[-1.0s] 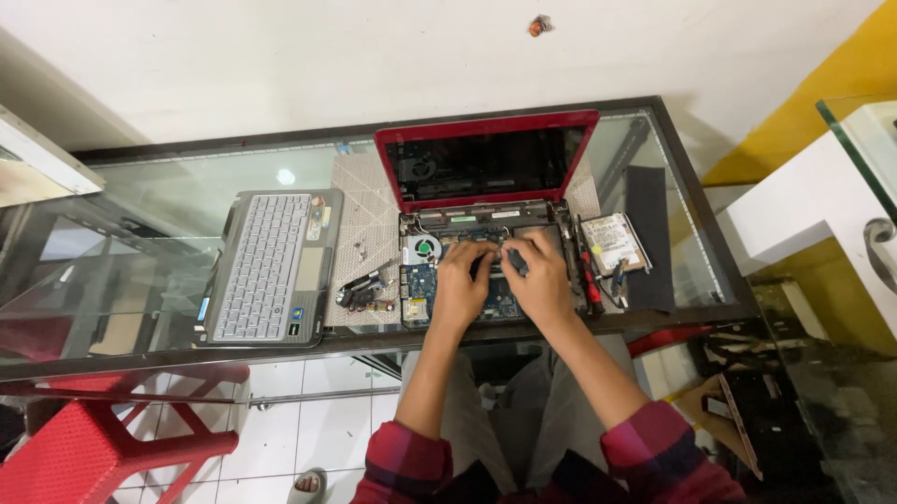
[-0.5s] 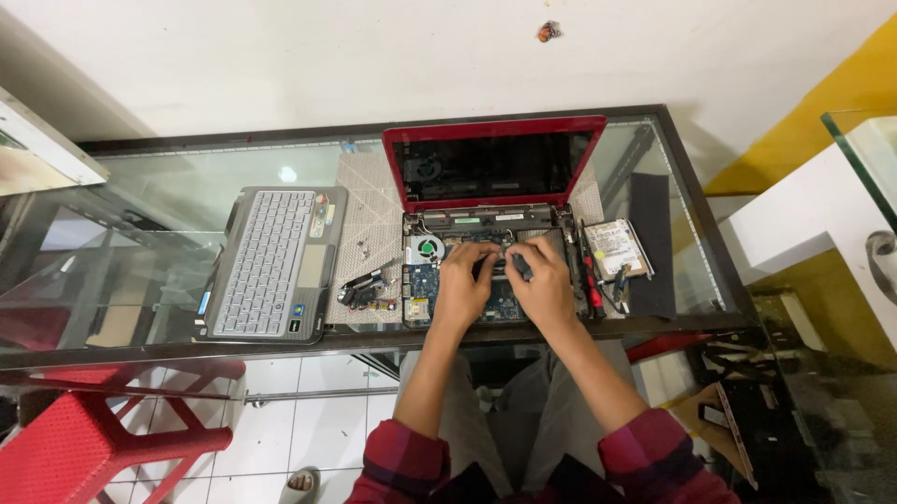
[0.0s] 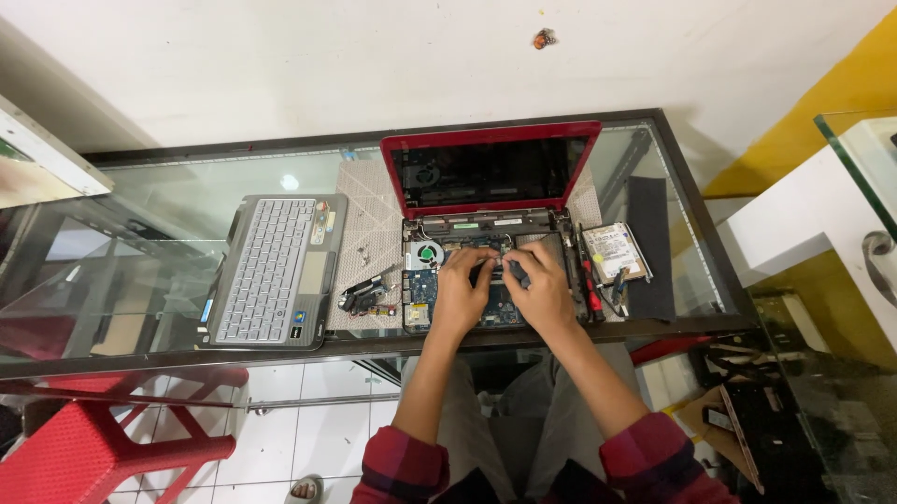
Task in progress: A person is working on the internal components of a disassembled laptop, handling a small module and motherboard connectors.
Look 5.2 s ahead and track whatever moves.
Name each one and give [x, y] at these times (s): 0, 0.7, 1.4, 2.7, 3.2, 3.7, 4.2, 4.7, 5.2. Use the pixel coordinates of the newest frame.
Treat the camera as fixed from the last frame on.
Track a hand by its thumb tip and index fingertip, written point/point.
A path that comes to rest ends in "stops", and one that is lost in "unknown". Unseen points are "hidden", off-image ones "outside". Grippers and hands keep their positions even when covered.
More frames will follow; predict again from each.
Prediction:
dark-handled screwdriver: [517, 273] [522, 267] [526, 266] [538, 257] [541, 257] [544, 258] [533, 254] [525, 254] [512, 253]
small taped cable connector: [498, 262] [501, 257] [503, 256] [498, 228] [499, 237] [502, 248] [496, 241] [492, 244] [486, 243]
left hand: [490, 260]/[497, 255] [490, 258]/[498, 252] [492, 258]/[501, 253] [484, 251]/[472, 226] [483, 254]/[484, 238] [486, 254]/[491, 245] [479, 251]/[479, 238] [476, 250]/[481, 235] [471, 250]/[476, 236]
right hand: [506, 257]/[506, 258] [511, 253]/[511, 255] [516, 253]/[515, 253] [519, 244]/[516, 242] [519, 242]/[517, 240] [524, 242]/[518, 245] [517, 254]/[528, 234] [510, 243]/[512, 235] [499, 241]/[501, 237]

